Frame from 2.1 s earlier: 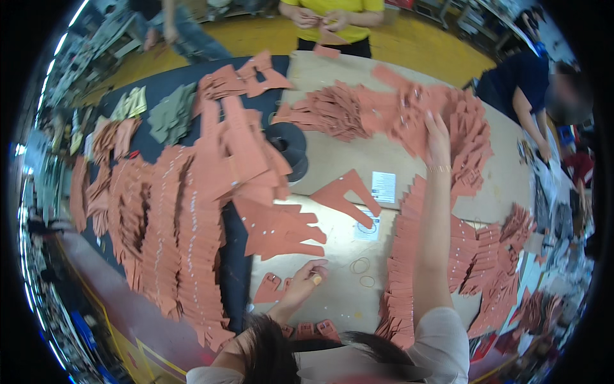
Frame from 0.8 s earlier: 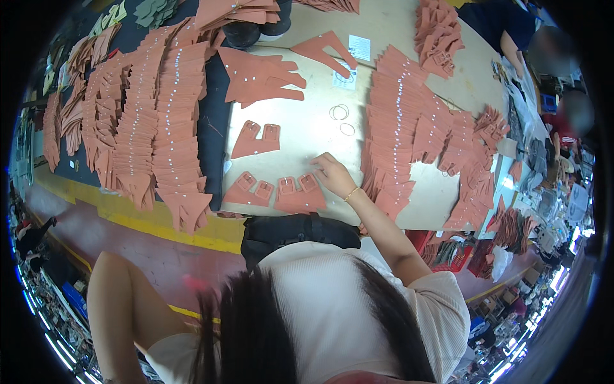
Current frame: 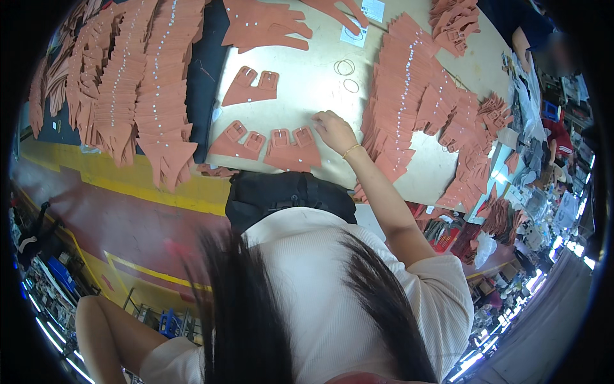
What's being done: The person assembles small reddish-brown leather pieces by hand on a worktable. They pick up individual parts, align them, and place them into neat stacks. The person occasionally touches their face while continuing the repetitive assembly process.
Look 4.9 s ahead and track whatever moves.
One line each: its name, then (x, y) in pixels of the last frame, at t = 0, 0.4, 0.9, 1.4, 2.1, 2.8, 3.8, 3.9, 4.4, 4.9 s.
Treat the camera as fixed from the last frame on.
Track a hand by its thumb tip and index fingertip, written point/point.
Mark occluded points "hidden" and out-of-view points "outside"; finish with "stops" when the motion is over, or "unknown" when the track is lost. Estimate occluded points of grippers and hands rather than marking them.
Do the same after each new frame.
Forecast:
reddish-brown leather piece with two buckles: (292, 152) (293, 151) (293, 152) (293, 151) (307, 126) (299, 119) (262, 83) (262, 82) (298, 92) (304, 99)
reddish-brown leather piece with two buckles: (250, 88) (250, 88) (250, 88) (250, 88) (250, 88) (250, 88) (246, 92) (245, 91) (289, 101) (294, 107)
left hand: outside (166, 261)/(203, 272) (216, 147)/(214, 142) (223, 149)/(212, 139) (222, 149)/(215, 149) (222, 148)/(214, 151) (222, 150)/(217, 153) (222, 151)/(217, 153) (221, 115)/(216, 116) (232, 25)/(219, 26)
right hand: (316, 126)/(318, 120) (310, 148)/(318, 132) (317, 145)/(314, 142) (313, 145)/(312, 143) (341, 114)/(325, 125) (311, 119)/(310, 115) (276, 94)/(287, 96) (274, 95)/(282, 97) (315, 100)/(324, 101) (321, 106)/(330, 106)

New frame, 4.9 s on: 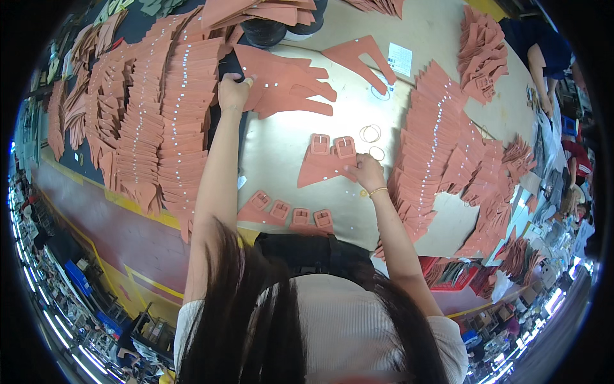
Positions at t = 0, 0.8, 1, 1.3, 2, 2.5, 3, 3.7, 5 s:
reddish-brown leather piece with two buckles: (329, 159) (337, 175) (348, 173) (348, 173) (361, 166) (335, 159) stops
reddish-brown leather piece with two buckles: (319, 168) (338, 187) (347, 187) (347, 187) (365, 182) (345, 172) stops
reddish-brown leather piece with two buckles: (264, 209) (264, 209) (264, 209) (264, 209) (264, 209) (264, 209) (264, 209) (264, 209) (294, 214)
reddish-brown leather piece with two buckles: (311, 222) (311, 222) (311, 222) (311, 222) (311, 222) (311, 222) (311, 222) (311, 222) (364, 217)
pair of forked reddish-brown leather strap pieces: (278, 84) (278, 114) (315, 153) (305, 152) (294, 153) stops
left hand: (252, 79)/(238, 78) (254, 113)/(254, 98) (306, 151)/(304, 143) (289, 149)/(289, 143) (280, 153)/(278, 150) (258, 129)/(267, 153) (254, 125)/(267, 154) (250, 123)/(266, 153) (284, 217)/(285, 216)
right hand: (346, 169)/(355, 168) (354, 161)/(350, 146) (371, 142)/(370, 132) (375, 173)/(371, 167) (369, 164)/(374, 165) (358, 145)/(349, 151) (373, 136)/(353, 151) (379, 133)/(352, 151) (362, 206)/(363, 202)

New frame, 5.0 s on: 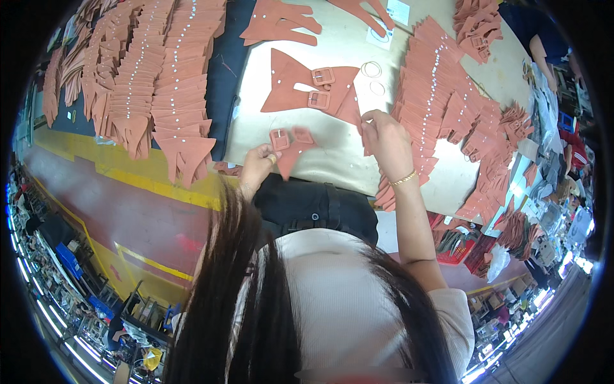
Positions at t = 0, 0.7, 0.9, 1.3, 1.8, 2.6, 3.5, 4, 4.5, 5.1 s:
reddish-brown leather piece with two buckles: (291, 149) (300, 142) (310, 147) (337, 148) (331, 93) (337, 100) (441, 76) (454, 130) (448, 128) (435, 133)
reddish-brown leather piece with two buckles: (367, 137) (304, 146) (314, 151) (340, 156) (336, 108) (336, 115) (446, 115) (469, 174) (475, 177) (454, 184)
pair of forked reddish-brown leather strap pieces: (290, 84) (290, 84) (290, 84) (291, 82) (284, 85) (304, 82) (298, 55) (383, 107) (383, 110) (366, 94)
left hand: (279, 153)/(280, 152) (286, 153)/(286, 153) (295, 160)/(297, 163) (281, 92)/(266, 87) (276, 91)/(265, 80) (278, 61)/(288, 77) (254, 60)/(271, 43) (321, 73)/(375, 68) (340, 91)/(377, 75) (343, 132)/(349, 79)
right hand: (365, 126)/(367, 122) (333, 144)/(335, 142) (316, 149)/(311, 150) (339, 153)/(344, 149) (343, 97)/(338, 99) (368, 90)/(336, 100) (465, 95)/(457, 82) (491, 128)/(478, 127) (489, 134)/(471, 113) (468, 154)/(461, 155)

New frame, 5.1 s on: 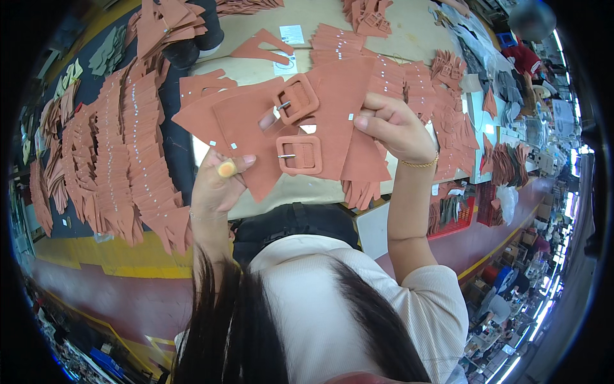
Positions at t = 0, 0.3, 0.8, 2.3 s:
reddish-brown leather piece with two buckles: (321, 120) (361, 115) (356, 116) (261, 170)
reddish-brown leather piece with two buckles: (355, 149) (382, 147) (380, 146) (273, 181)
pair of forked reddish-brown leather strap pieces: (242, 125) (246, 135) (241, 136) (229, 181)
left hand: (252, 157)/(247, 118) (254, 161)/(250, 118) (251, 162)/(247, 122) (266, 191)/(261, 173)
right hand: (356, 119)/(355, 123) (390, 115)/(384, 115) (388, 115)/(374, 99) (277, 171)/(276, 167)

